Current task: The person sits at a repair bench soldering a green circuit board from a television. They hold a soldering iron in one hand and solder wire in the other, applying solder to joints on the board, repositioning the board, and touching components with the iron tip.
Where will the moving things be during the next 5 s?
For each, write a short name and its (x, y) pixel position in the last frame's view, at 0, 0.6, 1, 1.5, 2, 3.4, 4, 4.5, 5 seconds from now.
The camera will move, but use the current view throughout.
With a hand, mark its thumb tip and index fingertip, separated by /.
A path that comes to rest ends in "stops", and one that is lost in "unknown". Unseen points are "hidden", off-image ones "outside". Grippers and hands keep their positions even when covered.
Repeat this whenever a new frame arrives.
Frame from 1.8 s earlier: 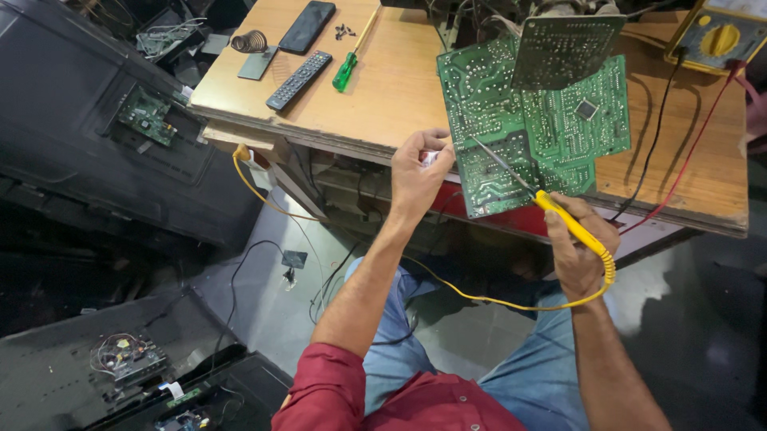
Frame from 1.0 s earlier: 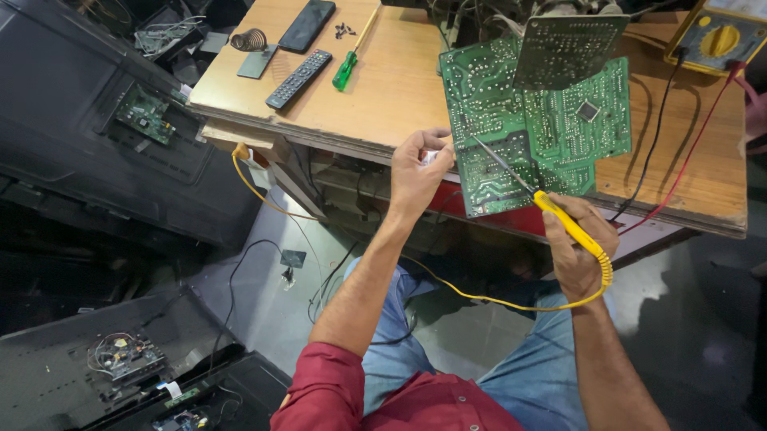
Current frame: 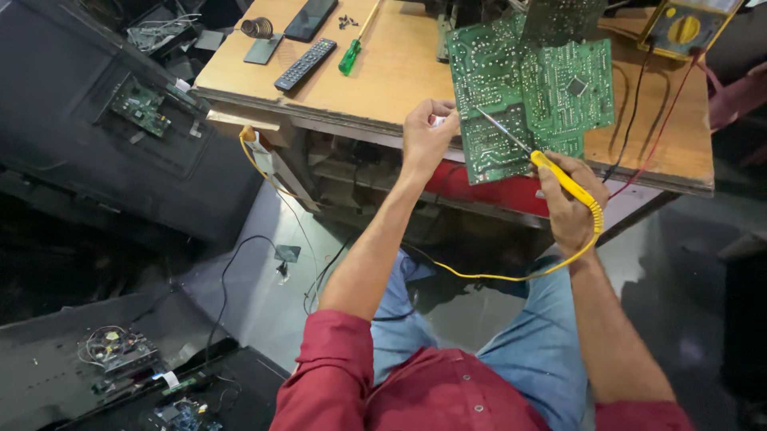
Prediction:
yellow soldering iron: (543, 162) (550, 157) (552, 155) (553, 155) (561, 144) (535, 171) (524, 177) stops
right hand: (545, 170)/(546, 155) (554, 164)/(552, 151) (558, 163)/(554, 150) (559, 163)/(555, 152) (571, 151)/(564, 138) (535, 180)/(540, 166) (524, 185)/(531, 169) stops

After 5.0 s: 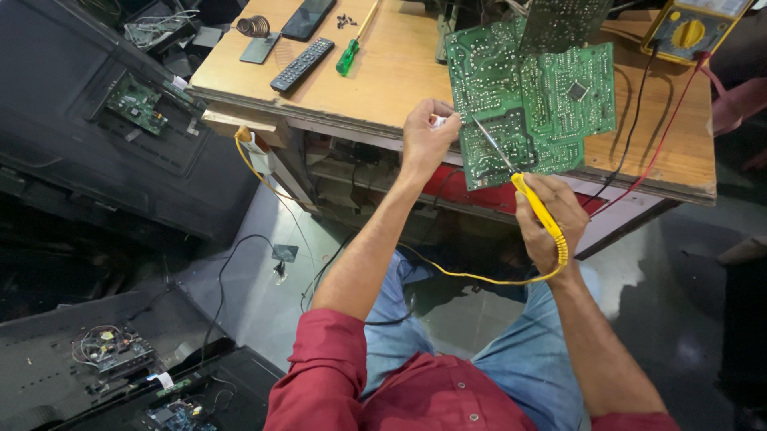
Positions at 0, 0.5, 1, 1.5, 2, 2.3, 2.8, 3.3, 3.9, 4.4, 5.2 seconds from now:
yellow soldering iron: (520, 183) (524, 181) (526, 180) (540, 185) (540, 180) (539, 178) (557, 165) (561, 158) (554, 167) (551, 168) (547, 173)
right hand: (522, 193)/(528, 175) (523, 189)/(530, 173) (527, 188)/(533, 172) (541, 194)/(547, 179) (542, 189)/(547, 174) (541, 185)/(546, 170) (564, 172)/(560, 157) (571, 166)/(565, 151) (560, 176)/(556, 162) (555, 178)/(555, 163) (551, 182)/(549, 167)

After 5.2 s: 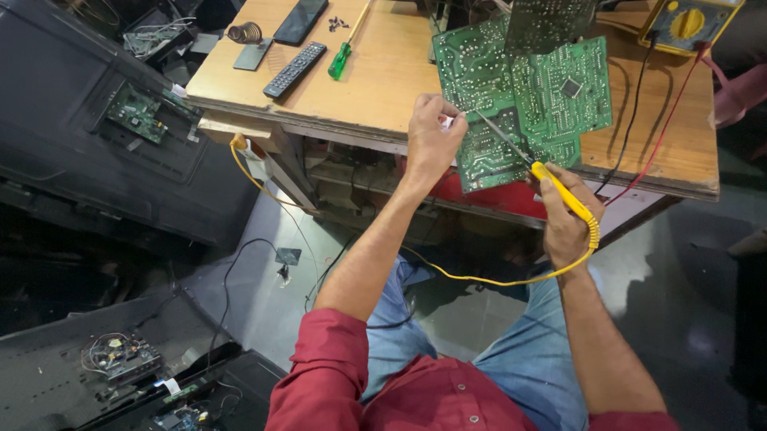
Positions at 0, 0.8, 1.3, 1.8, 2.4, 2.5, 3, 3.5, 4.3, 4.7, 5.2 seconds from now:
yellow soldering iron: (543, 172) (541, 175) (546, 173) (543, 175) (557, 177) (556, 175) (550, 170) (560, 164) (555, 165) (549, 170) (551, 171)
right hand: (547, 181)/(545, 166) (545, 184)/(545, 169) (551, 181)/(549, 167) (549, 183)/(546, 169) (562, 184)/(559, 171) (560, 184)/(558, 170) (554, 180)/(555, 167) (567, 173)/(562, 158) (559, 175)/(558, 160) (552, 180)/(556, 164) (553, 182)/(555, 166)

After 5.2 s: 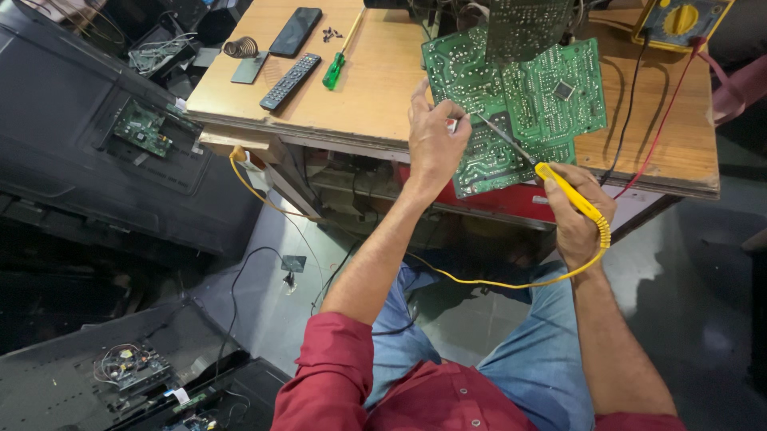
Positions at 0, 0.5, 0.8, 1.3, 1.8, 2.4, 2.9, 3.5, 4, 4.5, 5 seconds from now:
yellow soldering iron: (546, 174) (545, 174) (546, 173) (543, 174) (543, 175) (542, 175) (547, 174) (542, 177) (539, 177) (545, 176) (534, 190)
small bundle of solder wire: (452, 126) (452, 126) (453, 126) (453, 127) (451, 130) (437, 143) (394, 184) (399, 190) (403, 191) (404, 191) (427, 203)
left hand: (466, 119)/(463, 117) (464, 121)/(462, 118) (465, 120)/(462, 118) (465, 121)/(463, 119) (465, 123)/(461, 121) (452, 136)/(446, 133) (410, 170)/(405, 174) (416, 175)/(412, 183) (422, 177)/(416, 186) (425, 178)/(417, 187) (449, 191)/(445, 202)
right hand: (549, 184)/(551, 168) (550, 184)/(551, 168) (550, 183)/(551, 167) (547, 185)/(549, 169) (546, 185)/(547, 170) (546, 185)/(547, 169) (551, 185)/(551, 170) (546, 186)/(545, 172) (542, 187)/(544, 171) (548, 186)/(551, 172) (536, 200)/(534, 186)

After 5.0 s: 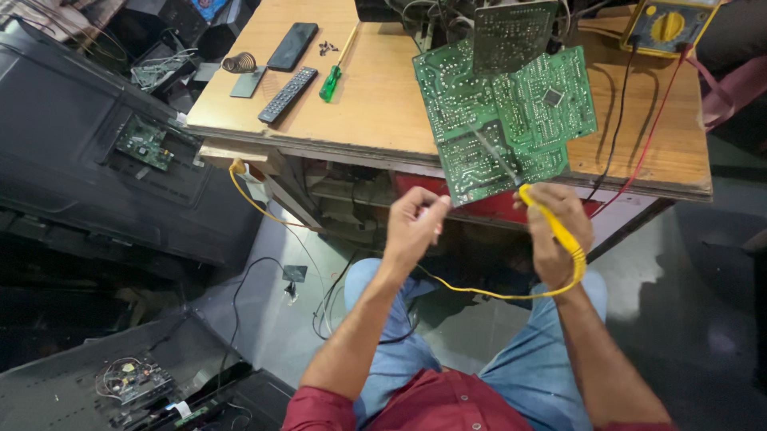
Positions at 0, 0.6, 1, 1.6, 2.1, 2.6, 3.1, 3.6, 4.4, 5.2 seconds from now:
yellow soldering iron: (530, 196) (501, 220) (533, 212) (565, 182) (557, 178) (545, 172) (540, 173) (527, 181) (522, 185) (508, 191)
small bundle of solder wire: (424, 212) (463, 235) (467, 235) (413, 153) (412, 143) (410, 143) (412, 144) stops
left hand: (446, 200)/(442, 210) (494, 234)/(485, 234) (489, 241)/(484, 234) (439, 147)/(430, 150) (432, 131)/(427, 133) (430, 130)/(426, 130) (433, 133)/(429, 134) (436, 133)/(431, 136) stops
right hand: (532, 207)/(529, 193) (495, 237)/(497, 228) (520, 228)/(524, 225) (556, 197)/(575, 182) (557, 189)/(566, 171) (550, 180)/(552, 167) (541, 182)/(545, 168) (529, 188)/(536, 174) (523, 192)/(530, 178) (503, 200)/(515, 182)

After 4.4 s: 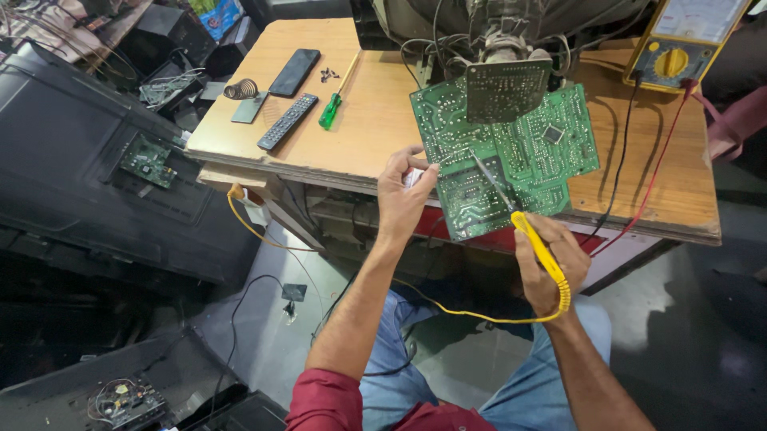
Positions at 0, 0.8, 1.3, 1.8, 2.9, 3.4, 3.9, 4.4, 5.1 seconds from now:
yellow soldering iron: (521, 223) (506, 229) (512, 227) (515, 226) (513, 229) (514, 228) (517, 226) (525, 223) (530, 212)
right hand: (522, 231)/(529, 216) (501, 238)/(513, 220) (510, 236)/(520, 220) (512, 236)/(521, 220) (513, 240)/(522, 222) (513, 237)/(523, 220) (515, 235)/(525, 219) (526, 232)/(533, 217) (531, 221)/(537, 207)

